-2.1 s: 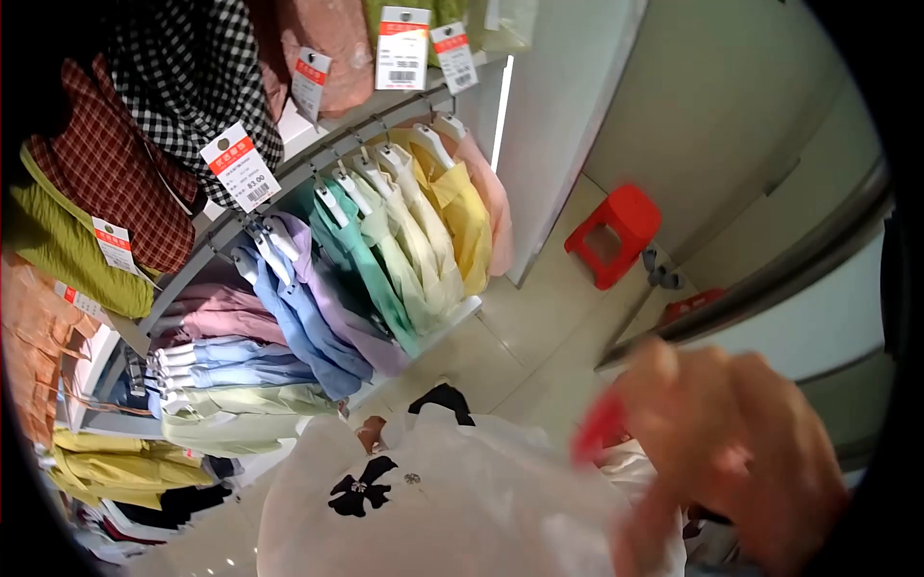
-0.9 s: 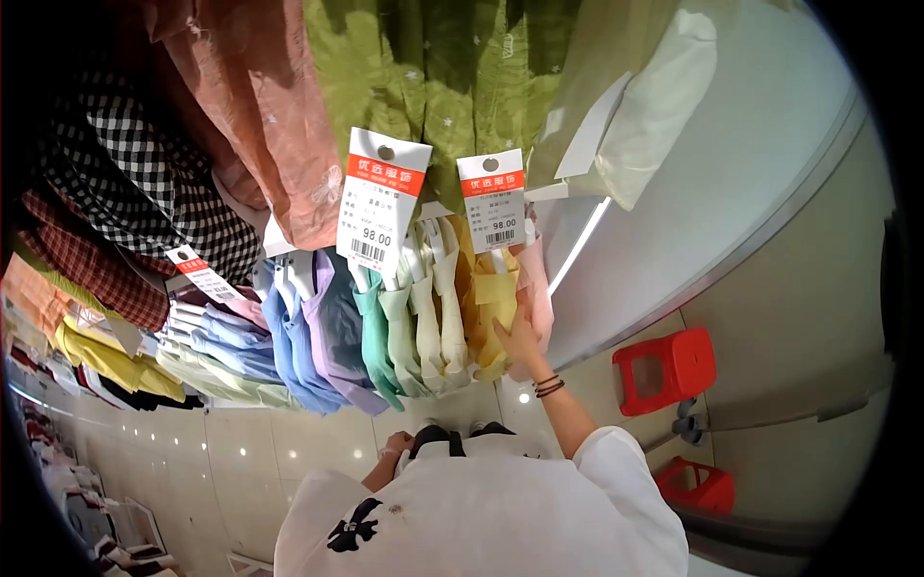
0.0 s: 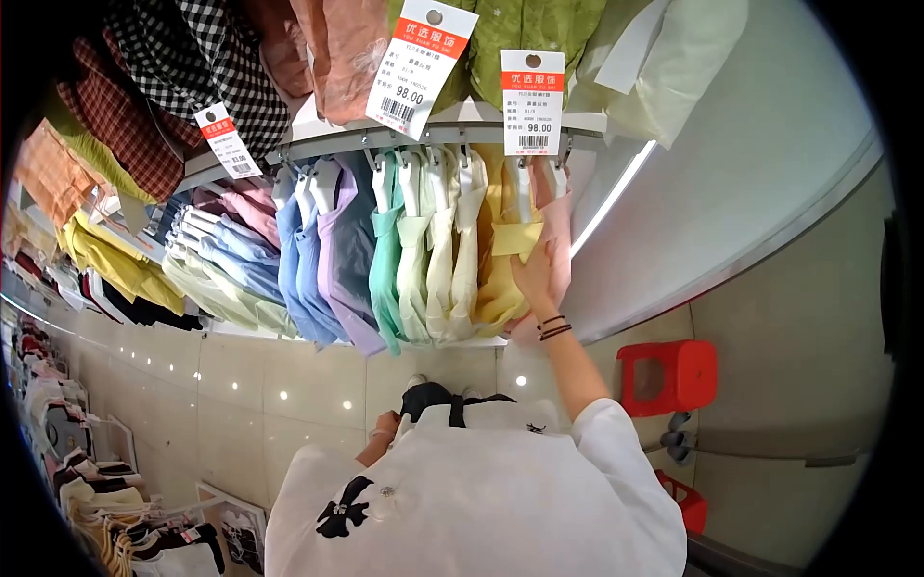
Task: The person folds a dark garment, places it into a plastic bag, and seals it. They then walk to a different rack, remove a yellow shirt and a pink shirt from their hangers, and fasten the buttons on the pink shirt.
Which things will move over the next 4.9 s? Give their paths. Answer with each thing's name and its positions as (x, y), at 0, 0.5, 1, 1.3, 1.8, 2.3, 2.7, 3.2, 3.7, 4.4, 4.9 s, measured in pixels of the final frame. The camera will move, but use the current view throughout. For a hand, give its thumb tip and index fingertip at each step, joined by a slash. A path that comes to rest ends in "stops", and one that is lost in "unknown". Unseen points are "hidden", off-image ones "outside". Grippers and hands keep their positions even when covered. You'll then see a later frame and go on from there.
yellow shirt on a white hanger: (505, 260) (505, 262) (530, 279) (568, 339) (539, 371) (475, 309) (469, 305) (452, 305) (460, 311) (464, 300) (464, 302)
left hand: (403, 417)/(399, 417) (397, 425)/(392, 429) (403, 417)/(396, 421) (439, 366)/(433, 356) (448, 344)/(431, 318) (377, 288)/(361, 275) (373, 283)/(357, 268) (352, 277)/(337, 268) (381, 337)/(376, 336) (414, 377)/(404, 378) (441, 381)/(410, 356)
right hand: (513, 259)/(535, 239) (510, 257)/(530, 237) (566, 303)/(575, 279) (629, 379)/(630, 349) (624, 380)/(619, 355) (553, 277)/(551, 247) (547, 274)/(543, 254) (517, 259)/(516, 244) (522, 294)/(530, 276) (456, 334)/(467, 314) (464, 356)/(469, 356)

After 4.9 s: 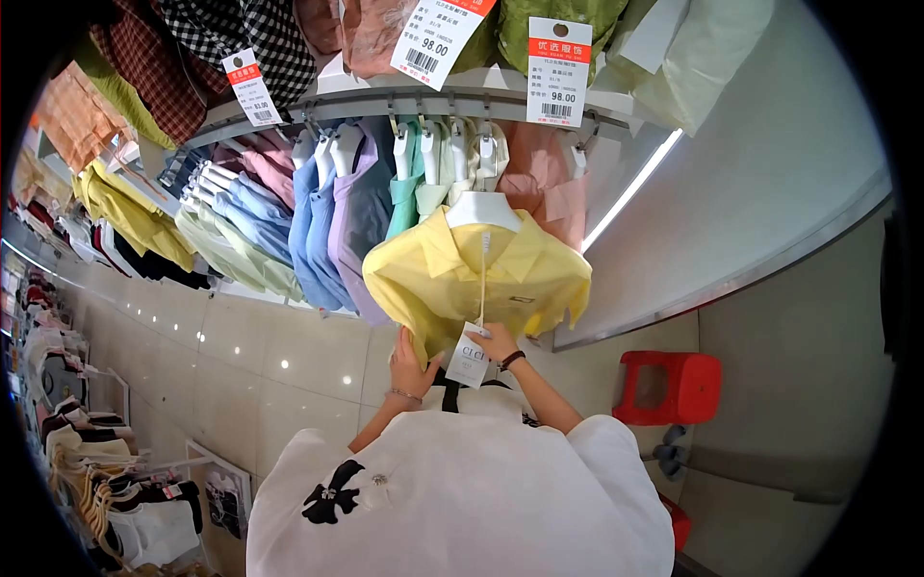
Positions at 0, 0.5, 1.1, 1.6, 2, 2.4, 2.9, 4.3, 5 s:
yellow shirt on a white hanger: (474, 281) (473, 282) (473, 281) (474, 279) (469, 278) (454, 278) stops
left hand: (440, 357)/(412, 329) (480, 362)/(463, 323) (451, 334)/(457, 340) (439, 340)/(445, 351) (455, 350)/(454, 366) (454, 353)/(453, 369) (449, 354)/(451, 370) (460, 336)/(467, 327) (465, 352)/(473, 348)
right hand: (467, 335)/(472, 336) (470, 332)/(472, 331) (475, 323)/(476, 319) (521, 275)/(548, 244) (538, 272)/(556, 243) (530, 302)/(542, 293) (494, 357)/(500, 343) (454, 389)/(457, 368) (466, 355)/(465, 342)

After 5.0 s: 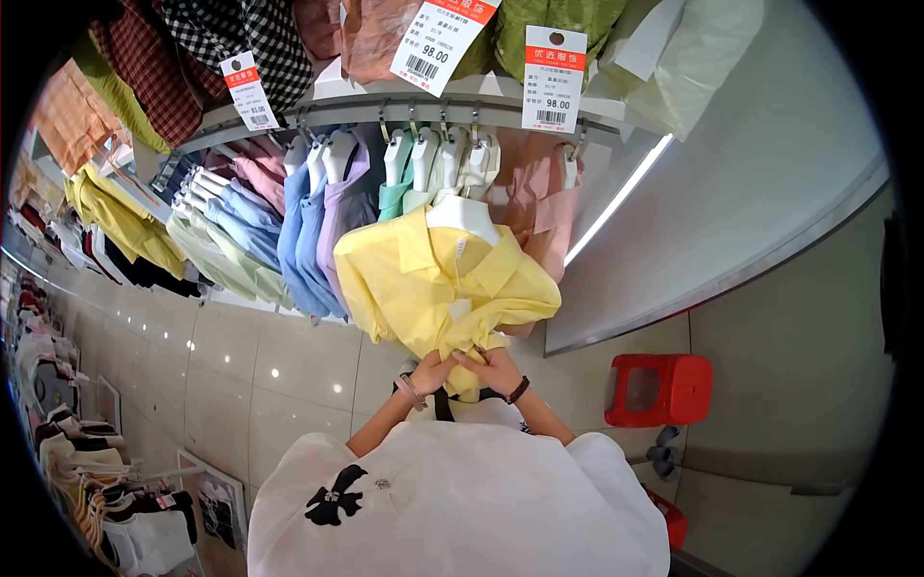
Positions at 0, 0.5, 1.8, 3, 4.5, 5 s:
yellow shirt on a white hanger: (445, 288) (446, 289) (435, 292) (445, 312) (492, 367) (521, 353)
left hand: (458, 357)/(466, 352) (468, 359)/(475, 355) (455, 365)/(446, 366) (332, 299)/(272, 302) (414, 338)/(407, 325) (451, 410)/(452, 399)
right hand: (459, 359)/(458, 347) (434, 420)/(442, 408) (495, 256)/(517, 245) (568, 296)/(580, 274) (558, 391)/(554, 361) (581, 366)/(584, 338)

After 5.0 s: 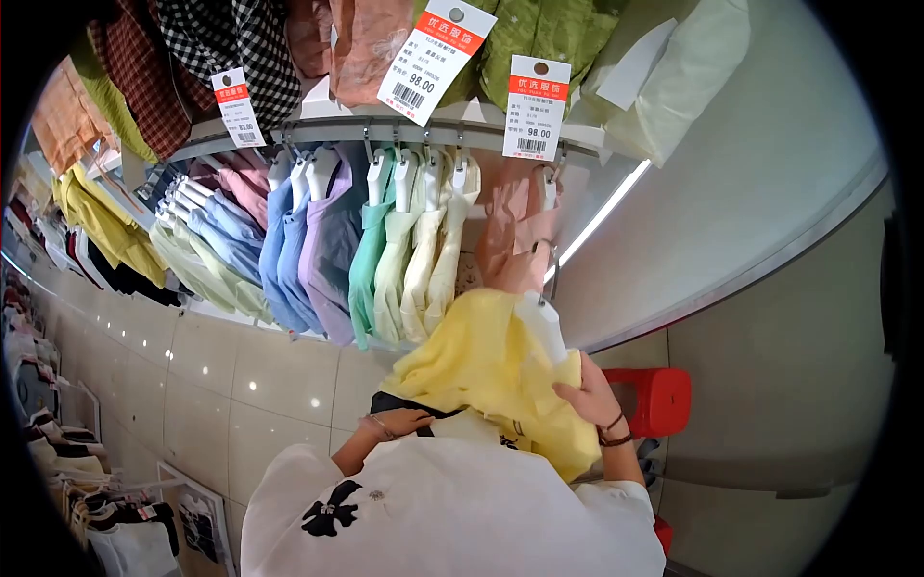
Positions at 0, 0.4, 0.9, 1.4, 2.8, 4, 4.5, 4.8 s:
yellow shirt on a white hanger: (498, 372) (487, 310) (483, 284) (497, 215) stops
pink shirt on a white hanger: (520, 231) (520, 231) (520, 231) (531, 278) (581, 373) (375, 308) (352, 297) (357, 290)
left hand: (430, 426)/(431, 415) (414, 414)/(413, 408) (408, 412)/(412, 405) (410, 412)/(411, 405) (411, 414)/(414, 405) (388, 406)/(391, 400) stops
right hand: (558, 384)/(561, 357) (520, 265)/(533, 250) (499, 241)/(511, 238) (522, 228)/(556, 208) (682, 383)/(695, 365) (455, 263)/(473, 240) (429, 249)/(446, 228) (434, 250)/(447, 232)

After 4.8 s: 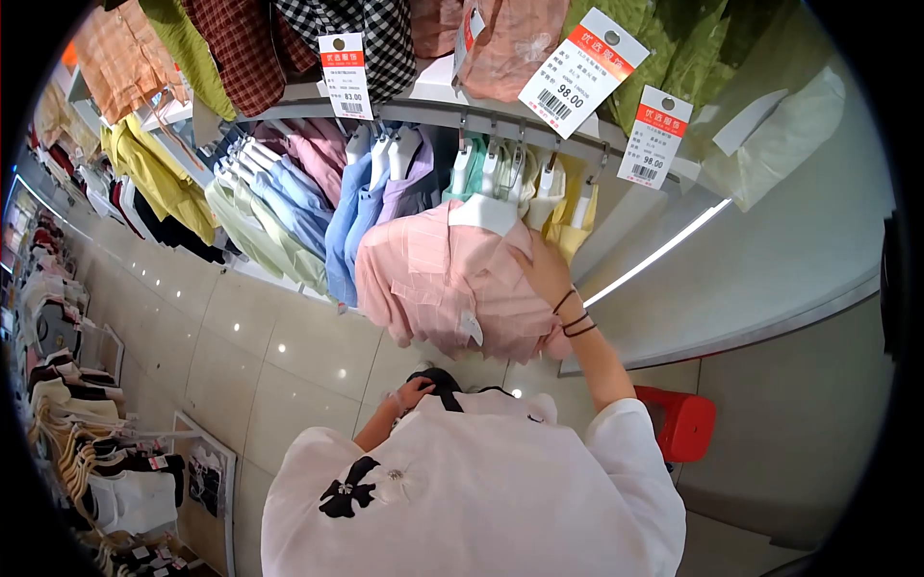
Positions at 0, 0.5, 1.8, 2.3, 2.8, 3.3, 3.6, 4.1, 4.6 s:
left hand: (433, 387)/(432, 383) (440, 392)/(436, 387) (458, 366)/(460, 367) (445, 376)/(450, 375) (431, 365)/(437, 373) (425, 364)/(421, 370) (428, 350)/(431, 359) (431, 351)/(430, 353) (427, 361)/(429, 355)
right hand: (516, 248)/(529, 232) (485, 309)/(495, 296) (449, 379)/(455, 368) (446, 388)/(443, 392) (424, 404)/(431, 400) (400, 399)/(406, 396) (391, 390)/(402, 398) (396, 391)/(402, 400) (524, 286)/(555, 255)

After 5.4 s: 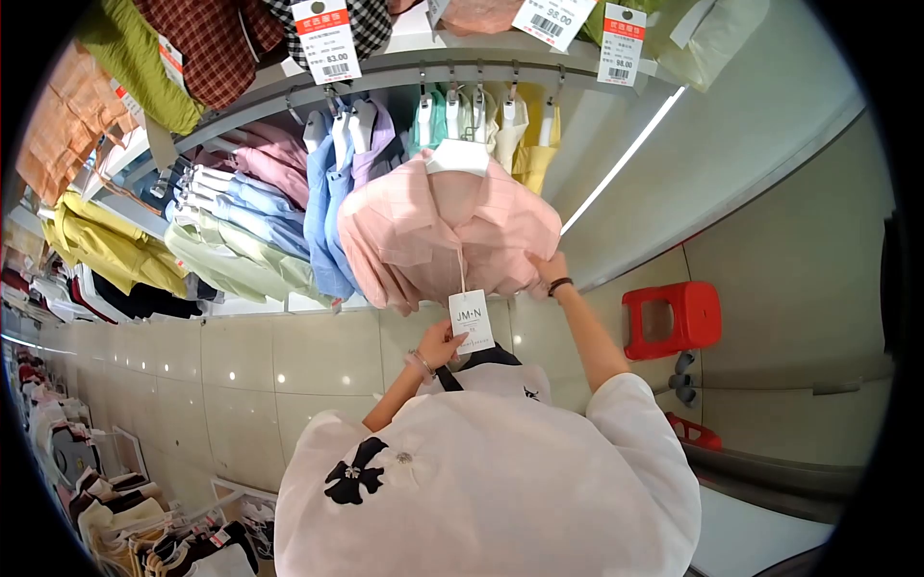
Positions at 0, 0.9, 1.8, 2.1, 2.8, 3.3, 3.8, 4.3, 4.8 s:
pink shirt on a white hanger: (452, 241) (434, 253) (445, 270) (447, 271) (456, 281) (454, 289) (456, 290) (456, 290) (468, 281)
left hand: (466, 335)/(466, 330) (456, 317)/(447, 309) (439, 294)/(451, 295) (423, 289)/(436, 286) (324, 310)/(331, 302) (310, 335)/(315, 327) (293, 349)/(296, 340) (287, 353)/(286, 346) (448, 315)/(446, 295)
right hand: (527, 255)/(536, 252) (470, 335)/(471, 325) (500, 316)/(477, 304) (522, 317)/(498, 300) (590, 320)/(570, 298) (567, 357)/(557, 341) (559, 347)/(542, 342) (562, 355)/(557, 347) (561, 351)/(539, 326)

